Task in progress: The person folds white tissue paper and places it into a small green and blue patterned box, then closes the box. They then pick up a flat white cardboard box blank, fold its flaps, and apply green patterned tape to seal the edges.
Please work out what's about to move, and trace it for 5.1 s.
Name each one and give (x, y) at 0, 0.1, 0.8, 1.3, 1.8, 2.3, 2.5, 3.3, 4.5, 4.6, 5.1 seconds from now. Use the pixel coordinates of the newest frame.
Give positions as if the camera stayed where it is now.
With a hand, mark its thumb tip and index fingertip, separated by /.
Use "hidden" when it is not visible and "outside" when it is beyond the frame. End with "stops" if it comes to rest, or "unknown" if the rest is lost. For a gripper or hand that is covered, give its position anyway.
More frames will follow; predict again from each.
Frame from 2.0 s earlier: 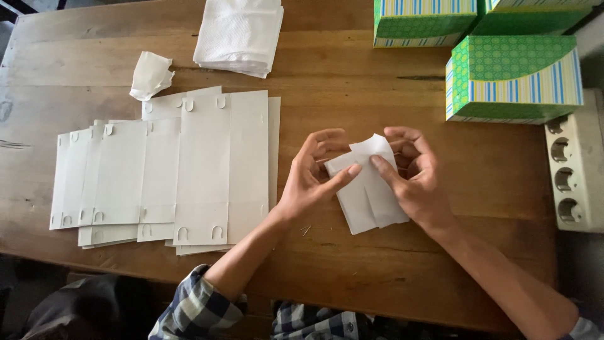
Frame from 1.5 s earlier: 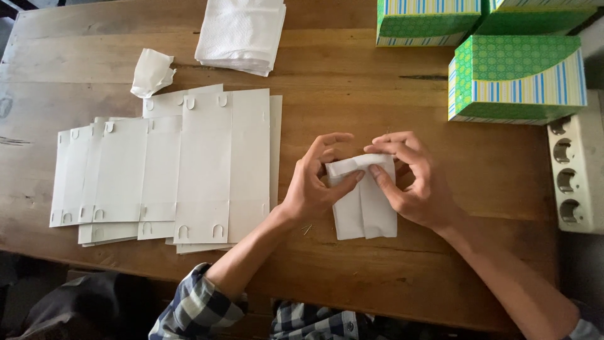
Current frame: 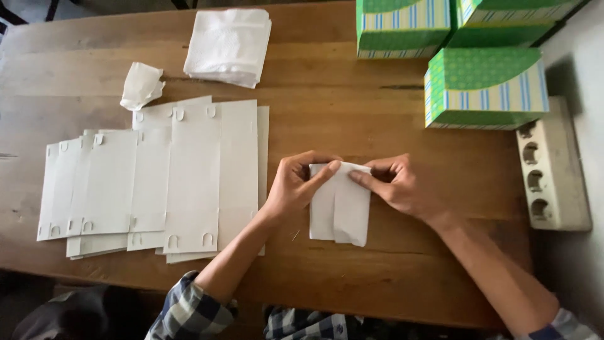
folded white tissue: (339, 204) (341, 203) (347, 215) (392, 251) (427, 289) (428, 287) (426, 286) (449, 245) (450, 218) (450, 218) (423, 226)
green and blue patterned box: (486, 87) (486, 87) (486, 87) (469, 93) (432, 143) (423, 189) (421, 189) (435, 183) (448, 191) (448, 192) (440, 194)
left hand: (340, 166)/(342, 162) (339, 169)/(340, 165) (435, 148)/(466, 94) (413, 129)/(469, 97) (397, 186)/(429, 154) (398, 227)/(411, 198) (397, 227)/(408, 196) (404, 206)/(399, 166) (414, 209)/(412, 170) (413, 209)/(412, 170) (415, 215)/(416, 174)
right hand: (348, 177)/(354, 190) (351, 175)/(356, 188) (358, 175)/(364, 187) (373, 209)/(387, 212) (438, 260)/(433, 244) (448, 266)/(442, 259) (447, 262)/(439, 254) (494, 230)/(497, 259) (481, 216)/(512, 196) (482, 218)/(485, 213) (442, 218)/(434, 210)

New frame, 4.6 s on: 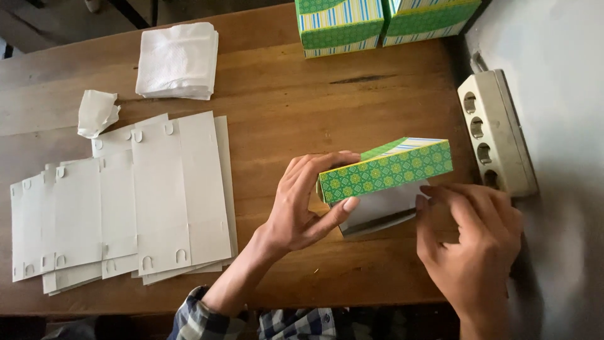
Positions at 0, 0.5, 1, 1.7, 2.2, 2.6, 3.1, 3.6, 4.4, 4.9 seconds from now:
folded white tissue: (387, 202) (373, 212) hidden hidden hidden hidden hidden hidden hidden hidden
green and blue patterned box: (385, 178) (387, 180) (385, 192) (376, 188) (351, 185) (352, 187) (350, 184) (348, 183) (358, 159) (334, 19)
left hand: (354, 198)/(350, 162) (357, 204)/(354, 165) (357, 234)/(367, 215) (343, 228)/(323, 175) (378, 232)/(299, 201) (374, 232)/(283, 200) (362, 238)/(325, 200) (371, 264)/(303, 205) (321, 203)/(331, 136) (307, 75)/outside
right hand: (427, 197)/(428, 192) (395, 201)/(391, 194) (427, 232)/(445, 157) (416, 226)/(408, 186) (365, 236)/(372, 203) (366, 238)/(374, 205) (356, 236)/(368, 208) (359, 238)/(363, 209) (374, 199)/(357, 166) (365, 174)/(379, 129)

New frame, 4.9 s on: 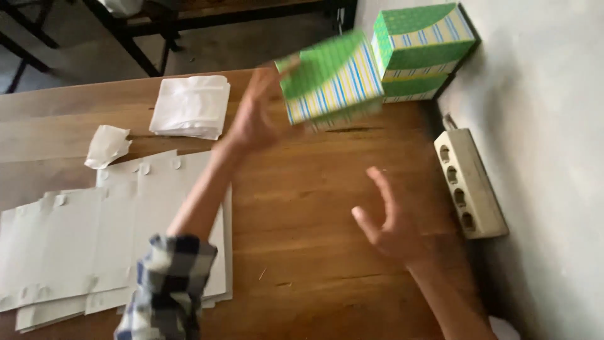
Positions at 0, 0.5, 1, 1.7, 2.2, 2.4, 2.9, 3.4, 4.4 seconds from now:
green and blue patterned box: (332, 81) (341, 42) (342, 43) (346, 48) stops
flat white cardboard box blank: (130, 236) (130, 236) (130, 236) (130, 236) (130, 236) (130, 236) (132, 237) (227, 246) (369, 250)
stack of white cardboard blanks: (107, 300) (107, 300) (107, 300) (107, 300) (107, 300) (107, 300) (107, 300) (107, 300) (117, 242)
left hand: (309, 123)/(295, 62) (315, 73)/(317, 13) (322, 75)/(311, 2) (217, 298)/(184, 245) (228, 276)/(196, 250) (224, 274)/(198, 251) (193, 276)/(192, 264) (320, 288)/(315, 274) (217, 247)/(152, 226)
right hand: (357, 211)/(369, 171) (352, 210)/(357, 176) (352, 211)/(356, 176) (357, 214)/(357, 185) (360, 212)/(357, 189) (360, 212)/(356, 189) (357, 213)/(355, 190) (362, 228)/(354, 220) (460, 251)/(463, 227)

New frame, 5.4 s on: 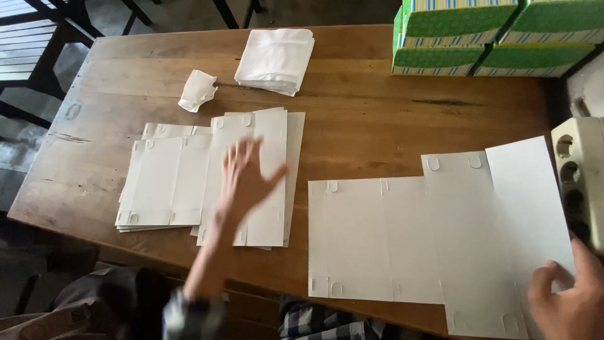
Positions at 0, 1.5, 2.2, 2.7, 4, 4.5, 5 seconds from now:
flat white cardboard box blank: (439, 238) (428, 233) (436, 229) (409, 207) stops
stack of white cardboard blanks: (208, 181) (212, 188) (205, 200) (187, 209) (219, 225) (247, 211) (254, 190)
left hand: (285, 166)/(262, 139) (314, 157)/(282, 122) (308, 160)/(280, 131) (293, 154)/(274, 146) (323, 258)/(323, 256) (288, 59)/(239, 29) (257, 59)/(240, 62)
right hand: (553, 269)/(564, 233) (541, 261)/(554, 231) (555, 263)/(577, 246) (327, 156)/(321, 156) (269, 201)/(279, 204) (290, 194)/(298, 190) (291, 182)/(306, 178)

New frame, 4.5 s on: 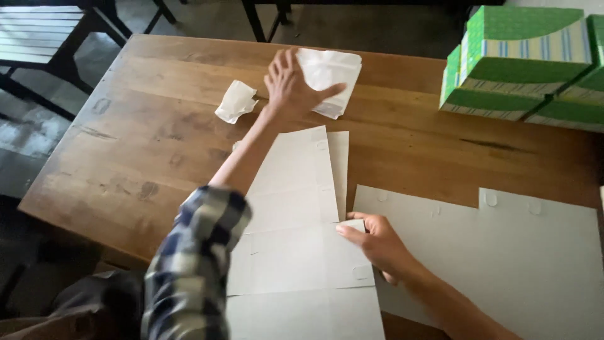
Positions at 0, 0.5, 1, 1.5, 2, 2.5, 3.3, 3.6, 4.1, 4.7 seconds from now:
flat white cardboard box blank: (481, 264) (481, 264) (481, 264) (481, 264) (481, 264) (481, 264) (481, 264) (481, 264) (481, 264) (504, 334)
stack of white cardboard blanks: (297, 241) (306, 218) (304, 209) (293, 170) (303, 153) (340, 150) (340, 150) (322, 150) (319, 139) (324, 137)
stack of white tissues: (328, 81) (326, 82) (330, 76) (297, 24) (300, 71) (395, 84) (402, 91) stops
left hand: (344, 84)/(295, 48) (305, 78)/(288, 79) (327, 80)/(304, 75) (292, 18)/(283, 11) (298, 79)/(286, 75) (393, 82)/(381, 77) (348, 255)/(356, 195) (332, 239)/(335, 192) (330, 227)/(334, 182) (381, 286)/(366, 230)
right hand: (338, 225)/(340, 219) (339, 212)/(347, 206) (333, 206)/(342, 201) (336, 160)/(337, 160) (351, 146)/(363, 137) (472, 194)/(473, 171) (469, 318)/(478, 277) (475, 326)/(482, 285) (475, 329)/(479, 284) outside/(476, 310)

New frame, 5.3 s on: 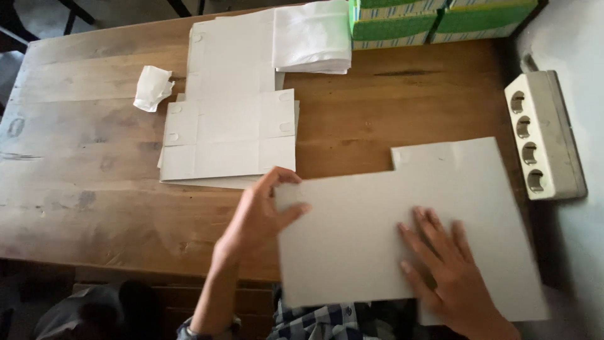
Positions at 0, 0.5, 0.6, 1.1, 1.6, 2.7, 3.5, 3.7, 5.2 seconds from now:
flat white cardboard box blank: (401, 236) (370, 205) (375, 195) (288, 163) (325, 222) (343, 210) (334, 205) (337, 203) (345, 207)
left hand: (307, 207)/(298, 185) (265, 184)/(256, 185) (256, 210)/(249, 205) (220, 279)/(199, 264) (330, 328)/(321, 334) (421, 257)/(416, 209) (417, 240)/(417, 199) (415, 239)/(417, 202) (413, 236)/(413, 179)
right hand: (407, 268)/(403, 228) (404, 242)/(405, 205) (421, 229)/(423, 201) (349, 302)/(343, 279) (416, 242)/(411, 228) (438, 225)/(443, 203) (422, 242)/(440, 202) (418, 243)/(418, 205) (448, 230)/(448, 214)

